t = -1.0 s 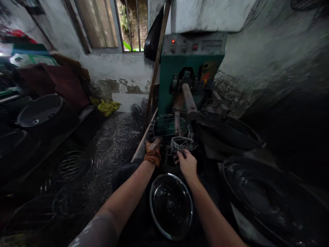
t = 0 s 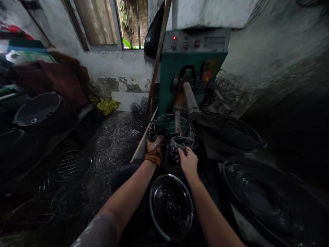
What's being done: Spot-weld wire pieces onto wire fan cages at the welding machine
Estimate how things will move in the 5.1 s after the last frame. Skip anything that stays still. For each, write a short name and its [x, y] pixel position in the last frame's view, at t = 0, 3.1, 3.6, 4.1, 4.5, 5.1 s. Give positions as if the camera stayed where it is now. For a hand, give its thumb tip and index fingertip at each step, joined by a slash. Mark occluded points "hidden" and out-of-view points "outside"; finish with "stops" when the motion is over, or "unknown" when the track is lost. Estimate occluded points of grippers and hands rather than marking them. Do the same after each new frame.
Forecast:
round wire fan cage: [174, 131] [182, 149] [181, 146] stops
left hand: [163, 136]/[154, 136] [173, 149]/[168, 141] [170, 152]/[166, 137] [169, 148]/[164, 135] [169, 147]/[165, 133] [172, 148]/[165, 133]
right hand: [178, 148]/[178, 149] [187, 146]/[190, 150] [185, 142]/[189, 146] [185, 137]/[188, 142] [187, 139]/[191, 143] [189, 139]/[194, 144]

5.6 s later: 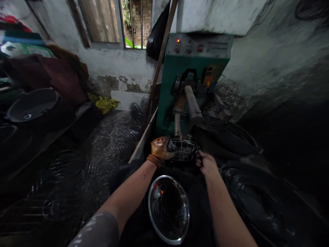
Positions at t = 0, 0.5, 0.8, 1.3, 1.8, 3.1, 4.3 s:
left hand: [175, 152]/[170, 138] [176, 151]/[170, 135] [172, 152]/[166, 134] [175, 152]/[170, 135] [167, 153]/[162, 136] [177, 149]/[173, 135] [173, 151]/[171, 135]

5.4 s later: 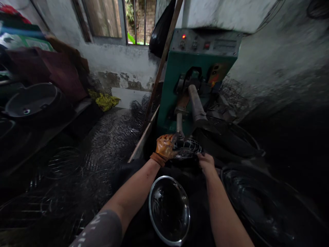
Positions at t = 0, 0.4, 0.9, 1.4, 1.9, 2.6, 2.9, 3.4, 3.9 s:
round wire fan cage: [186, 147] [183, 147] [183, 148] [184, 146] [185, 148] [179, 147] [182, 147] [184, 147] [185, 147]
left hand: [182, 150]/[179, 135] [170, 154]/[164, 134] [173, 152]/[168, 137] [177, 150]/[173, 136] [179, 152]/[177, 136] unknown
right hand: [196, 151]/[195, 156] [186, 150]/[184, 151] [186, 146]/[184, 148] [190, 147]/[187, 149] [195, 148]/[191, 151] [182, 146]/[182, 148] [190, 147]/[190, 149] [194, 147]/[192, 149] [195, 147]/[192, 149]

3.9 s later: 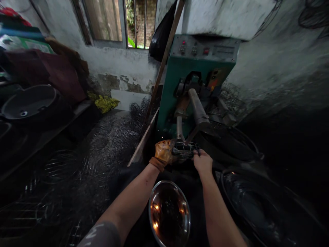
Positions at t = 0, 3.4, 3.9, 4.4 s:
round wire fan cage: [186, 150] [185, 152] [185, 151] [179, 151]
left hand: [180, 156]/[176, 141] [177, 154]/[171, 142] [178, 153]/[172, 139] [161, 161]/[154, 141]

